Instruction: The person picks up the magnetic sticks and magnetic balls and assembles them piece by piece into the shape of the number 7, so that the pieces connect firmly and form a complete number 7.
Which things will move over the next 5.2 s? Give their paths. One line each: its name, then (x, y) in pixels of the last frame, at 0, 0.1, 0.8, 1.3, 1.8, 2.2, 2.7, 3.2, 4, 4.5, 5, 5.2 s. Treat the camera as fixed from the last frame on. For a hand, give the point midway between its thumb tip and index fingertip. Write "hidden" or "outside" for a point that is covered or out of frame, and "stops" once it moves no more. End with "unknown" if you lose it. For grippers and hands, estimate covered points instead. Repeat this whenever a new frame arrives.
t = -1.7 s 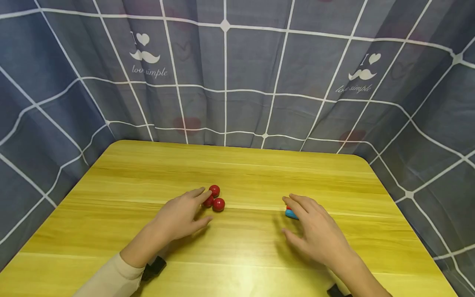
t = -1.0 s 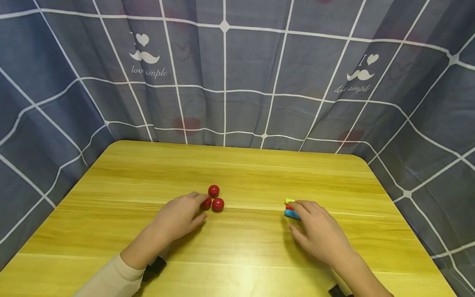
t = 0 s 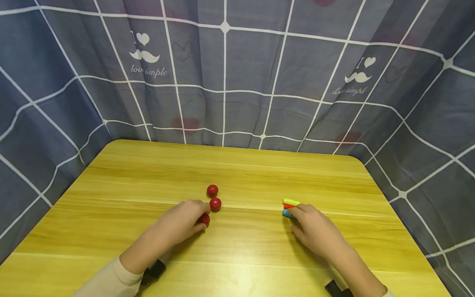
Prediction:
red magnetic ball: (204, 220) (206, 222) (207, 223) (209, 224) (211, 228) (212, 229) (214, 230) (214, 230) (214, 232) (216, 234) stops
blue magnetic stick: (287, 214) (287, 213) (289, 216) (290, 220) (292, 226) (287, 229) (279, 232) (270, 233) (253, 233) (243, 235) (237, 236) (235, 237)
left hand: (203, 225) (204, 228) (206, 230) (208, 231) (210, 234) (210, 235) (211, 236) (211, 238) (211, 239) (215, 242) stops
right hand: (288, 223) (288, 223) (290, 223) (289, 225) (292, 230) (288, 233) (278, 237) (267, 238) (251, 237) (242, 240) (236, 241) (233, 241)

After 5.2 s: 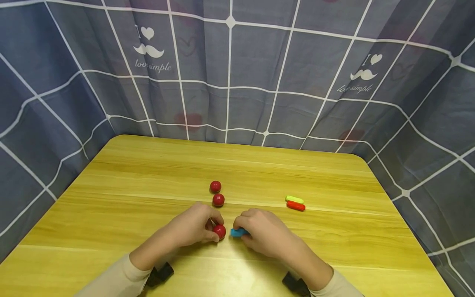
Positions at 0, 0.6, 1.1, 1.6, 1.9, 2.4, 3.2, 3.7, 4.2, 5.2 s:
red magnetic ball: (218, 200) (218, 200) (218, 200) (218, 200) (218, 200) (218, 200) (218, 201) (230, 207) (242, 212) (255, 227)
right hand: (236, 237) (233, 237) (234, 239) (234, 231) (235, 223) (230, 212) (216, 207) (227, 210) (239, 215) (252, 231)

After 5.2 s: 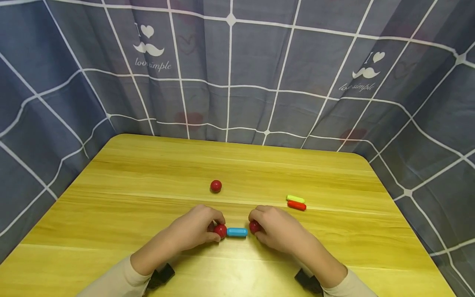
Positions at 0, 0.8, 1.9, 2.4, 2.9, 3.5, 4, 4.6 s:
red magnetic stick: (296, 205) (296, 205) (296, 205) (296, 205) (294, 205) (296, 215) (296, 219) (291, 222)
right hand: (252, 230) (250, 235) (278, 226) (290, 214) (294, 213) (295, 219) (295, 224) (289, 226)

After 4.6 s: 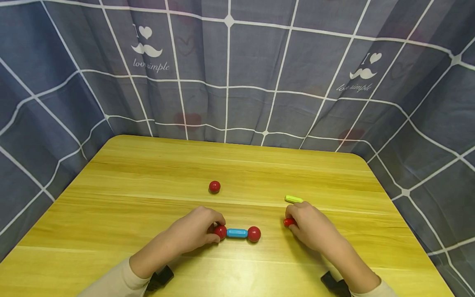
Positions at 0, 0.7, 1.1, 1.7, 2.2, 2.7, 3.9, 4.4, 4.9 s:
red magnetic stick: (289, 222) (284, 226) (281, 229) (278, 233) (275, 240) (272, 247) (262, 252) stops
right hand: (288, 226) (283, 230) (280, 233) (276, 238) (275, 244) (273, 253) (260, 261) (257, 261) (255, 257)

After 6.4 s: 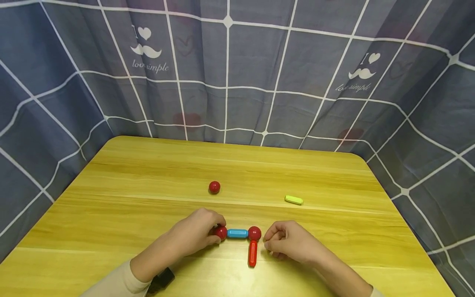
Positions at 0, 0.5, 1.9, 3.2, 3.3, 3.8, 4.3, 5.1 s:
yellow-green magnetic stick: (294, 200) (294, 200) (295, 205) (290, 221) (289, 222) (286, 230) (284, 235) (280, 244)
right hand: (265, 247) (281, 221) (293, 208) (287, 225) (287, 226) (283, 234) (281, 240) (277, 248)

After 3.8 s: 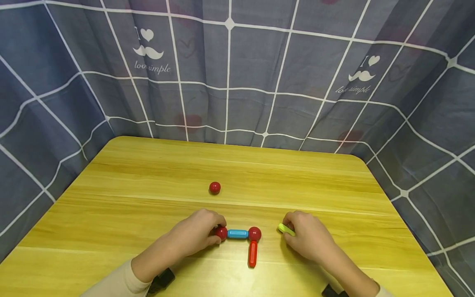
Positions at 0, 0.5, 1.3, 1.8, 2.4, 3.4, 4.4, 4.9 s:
yellow-green magnetic stick: (286, 230) (284, 236) (280, 244) (278, 247) (275, 255) (264, 271) (257, 278) (251, 280)
right hand: (283, 235) (281, 240) (278, 248) (276, 253) (273, 261) (264, 283) (257, 291) (254, 294)

